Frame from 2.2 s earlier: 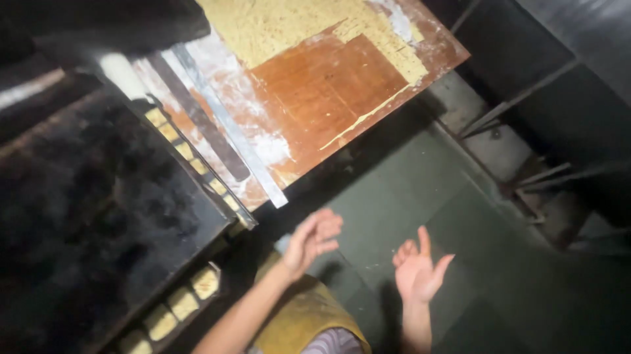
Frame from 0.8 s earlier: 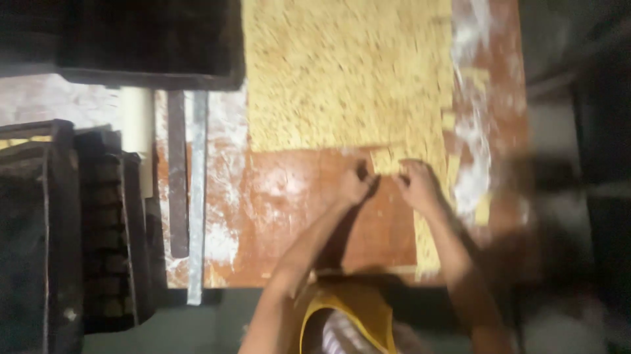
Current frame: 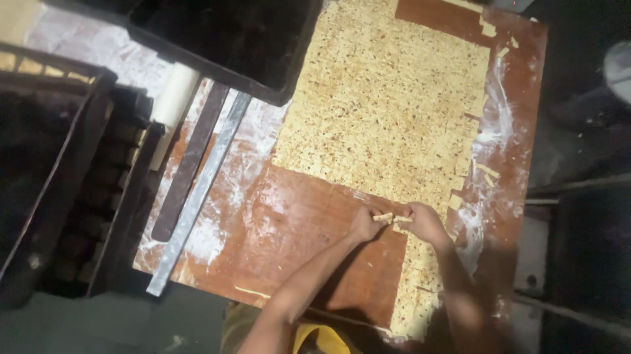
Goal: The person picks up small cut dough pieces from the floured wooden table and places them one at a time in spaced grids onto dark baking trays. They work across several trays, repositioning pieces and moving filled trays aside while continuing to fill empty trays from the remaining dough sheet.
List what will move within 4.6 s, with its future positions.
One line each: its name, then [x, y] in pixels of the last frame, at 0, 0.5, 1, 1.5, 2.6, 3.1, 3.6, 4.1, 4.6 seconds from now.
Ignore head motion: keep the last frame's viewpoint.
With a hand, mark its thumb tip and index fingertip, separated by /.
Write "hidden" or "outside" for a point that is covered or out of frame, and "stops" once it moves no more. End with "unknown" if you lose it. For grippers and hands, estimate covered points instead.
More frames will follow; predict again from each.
square dough piece: [401, 220] [258, 223] outside outside outside outside outside outside hidden
square dough piece: [383, 216] [192, 281] outside outside outside outside outside outside hidden
square dough piece: hidden [233, 277] outside outside outside outside outside outside outside
left hand: [387, 220]/[377, 216] [217, 269]/[217, 263] outside outside outside outside outside outside outside
right hand: [399, 226]/[406, 218] [255, 232]/[253, 218] outside outside outside outside outside outside outside

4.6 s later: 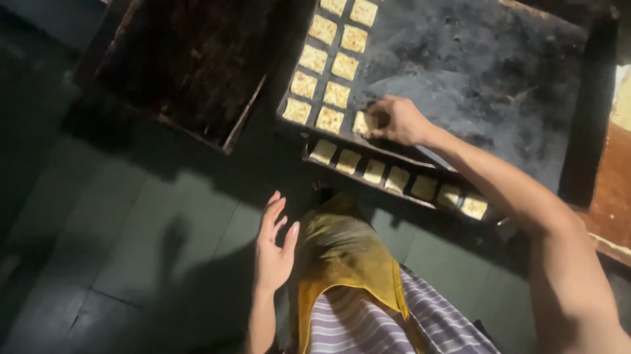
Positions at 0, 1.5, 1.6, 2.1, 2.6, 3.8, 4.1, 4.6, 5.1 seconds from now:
square dough piece: hidden outside outside outside hidden [606, 266] [559, 303] [473, 292] [377, 234]
square dough piece: hidden hidden hidden hidden hidden outside outside [523, 145] [392, 103]
left hand: [296, 225]/[283, 200] outside outside outside outside [603, 265]/[592, 259] [557, 301]/[545, 289] [466, 292]/[457, 279] [368, 241]/[356, 228]
right hand: [372, 135]/[371, 113] outside outside outside outside outside outside [526, 138]/[517, 128] [397, 112]/[393, 89]

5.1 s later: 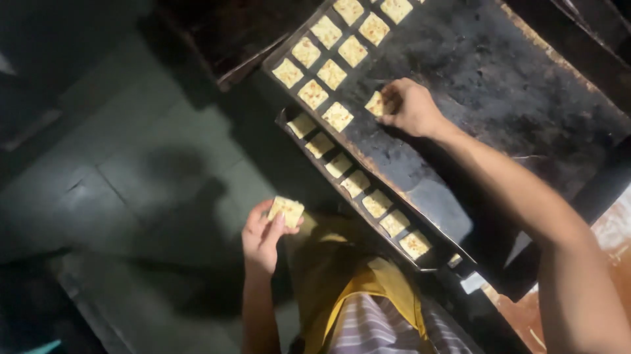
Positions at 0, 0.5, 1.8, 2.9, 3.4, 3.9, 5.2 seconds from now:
square dough piece: [286, 211] [310, 99] [376, 78] stops
square dough piece: [377, 104] [354, 96] stops
square dough piece: hidden hidden hidden hidden hidden outside [565, 271]
left hand: [279, 215]/[277, 200] [289, 90]/[299, 70] [335, 174]/[365, 156] outside outside outside outside/[417, 332]
right hand: [380, 117]/[386, 93] [350, 104]/[362, 84] [423, 126]/[440, 116] outside outside outside [588, 296]/[588, 274]

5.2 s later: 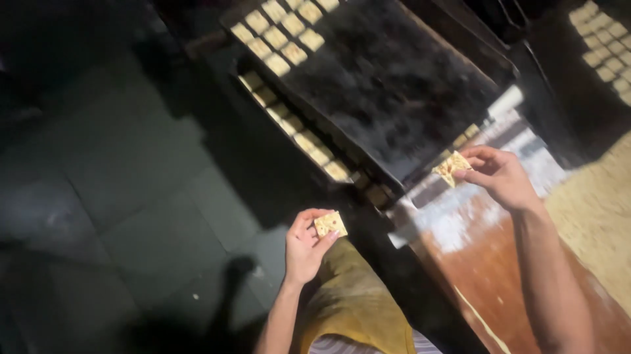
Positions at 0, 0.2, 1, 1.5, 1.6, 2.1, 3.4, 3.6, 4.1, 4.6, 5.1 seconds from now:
square dough piece: [330, 224] [294, 149] outside outside outside outside hidden hidden hidden hidden hidden
square dough piece: [453, 168] [405, 108] [331, 29] [330, 28] [330, 28] [330, 28] hidden hidden hidden hidden hidden
square dough piece: hidden hidden hidden hidden hidden hidden outside outside outside outside [517, 351]
left hand: [336, 231]/[326, 210] [303, 173]/[296, 157] [240, 2]/outside outside outside outside outside outside outside outside [507, 351]/[503, 340]
right hand: [463, 171]/[461, 155] [410, 104]/[409, 94] [327, 26]/[333, 10] [325, 0]/outside [339, 2]/outside [338, 13]/outside outside outside outside outside outside

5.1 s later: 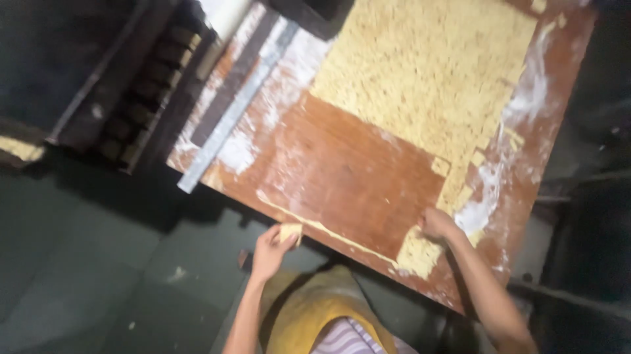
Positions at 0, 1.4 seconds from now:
square dough piece: [290, 233] [230, 212]
left hand: [293, 236]/[295, 228] [230, 219]/[234, 214]

